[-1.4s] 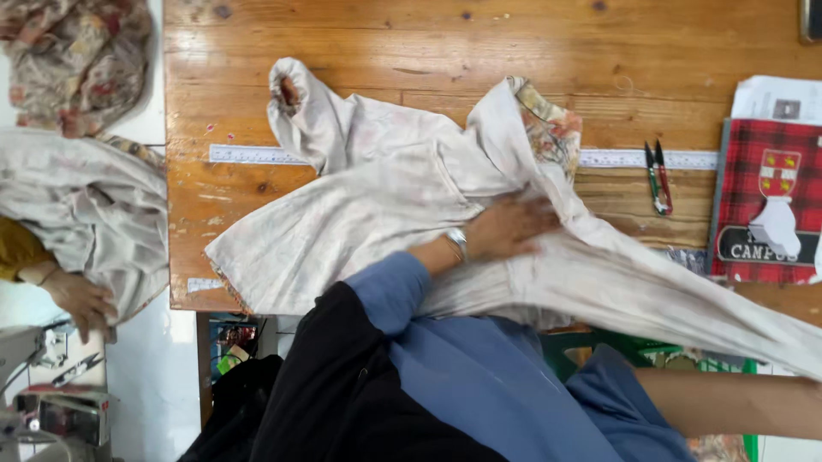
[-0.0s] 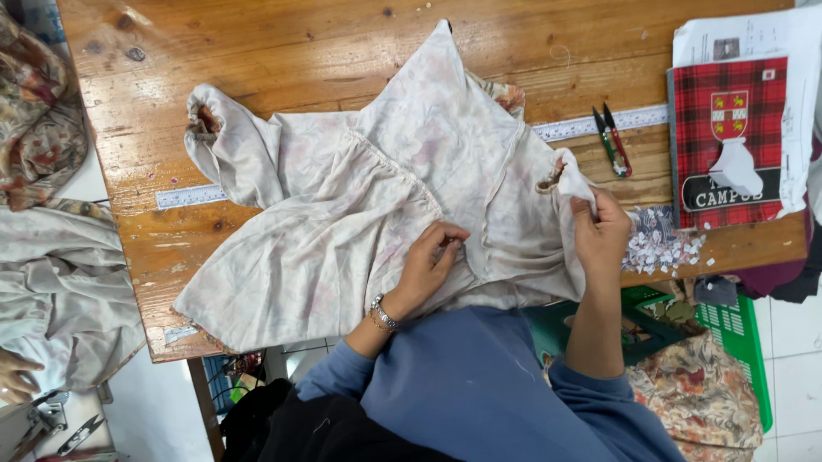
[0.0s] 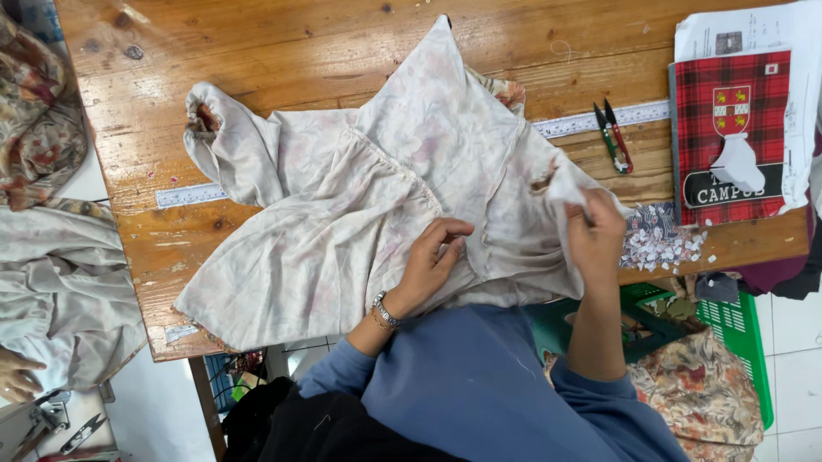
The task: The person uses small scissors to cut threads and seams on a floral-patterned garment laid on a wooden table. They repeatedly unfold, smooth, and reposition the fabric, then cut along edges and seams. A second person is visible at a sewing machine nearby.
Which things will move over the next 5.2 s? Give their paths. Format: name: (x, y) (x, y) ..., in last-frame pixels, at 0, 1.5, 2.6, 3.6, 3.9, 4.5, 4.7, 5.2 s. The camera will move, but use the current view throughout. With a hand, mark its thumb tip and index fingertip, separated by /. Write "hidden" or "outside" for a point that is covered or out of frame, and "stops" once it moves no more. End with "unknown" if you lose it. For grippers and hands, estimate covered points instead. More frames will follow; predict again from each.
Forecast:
pale inside-out floral garment: (405, 209) (388, 213) (376, 217) stops
small red and green thread scissors: (613, 137) (613, 137) (613, 137) (540, 308) (579, 226) (495, 262) (532, 243) (517, 261)
left hand: (466, 246)/(471, 231) (467, 283)/(457, 257) (485, 289)/(479, 267) (458, 288)/(452, 290) (456, 277)/(447, 287) (460, 282)/(449, 294) (460, 273)/(452, 274) (461, 255)/(469, 251)
right hand: (557, 210)/(556, 193) (536, 254)/(529, 238) (499, 268)/(512, 275) (489, 305)/(489, 245) (560, 268)/(555, 206) (502, 265)/(513, 237) (513, 278)/(497, 232) (487, 251)/(489, 245)

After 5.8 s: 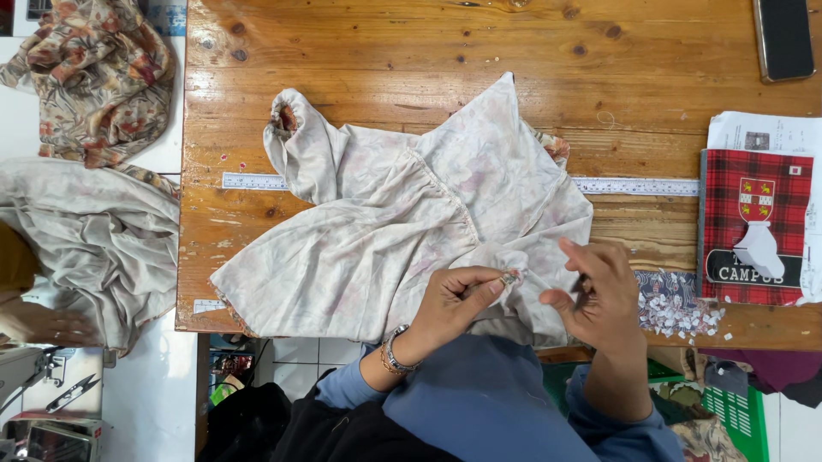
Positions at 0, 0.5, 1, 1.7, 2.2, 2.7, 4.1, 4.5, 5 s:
small red and green thread scissors: (548, 292) (548, 295) (561, 295) (568, 282) (710, 309) (656, 329) (512, 281) (549, 284) (576, 300)
left hand: (500, 287)/(511, 279) (501, 299)/(502, 291) (480, 299)/(477, 294) (508, 306)/(505, 304) (501, 300)/(494, 295) (498, 295)/(493, 288) (495, 280)/(491, 277) (509, 309)/(505, 260) (481, 292)/(491, 280)
right hand: (527, 300)/(552, 242) (534, 295)/(543, 253) (529, 302)/(532, 283) (536, 279)/(521, 291) (657, 301)/(631, 309) (601, 307)/(602, 287) (515, 291)/(517, 268) (521, 293)/(518, 270) (531, 289)/(541, 278)

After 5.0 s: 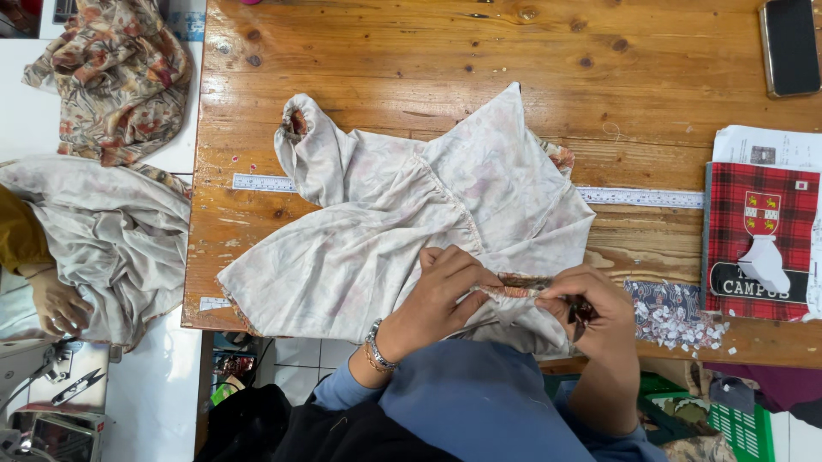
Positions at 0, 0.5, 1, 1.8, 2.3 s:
small red and green thread scissors: (581, 311) (521, 347) (537, 295) (590, 331) (786, 376)
left hand: (486, 299)/(496, 288) (491, 277)/(490, 266) (493, 271)/(497, 272) (460, 276)/(436, 264) (439, 288)/(447, 257)
right hand: (536, 299)/(546, 288) (504, 310)/(504, 301) (505, 285)/(521, 263) (572, 293)/(587, 301) (812, 320)/(809, 341)

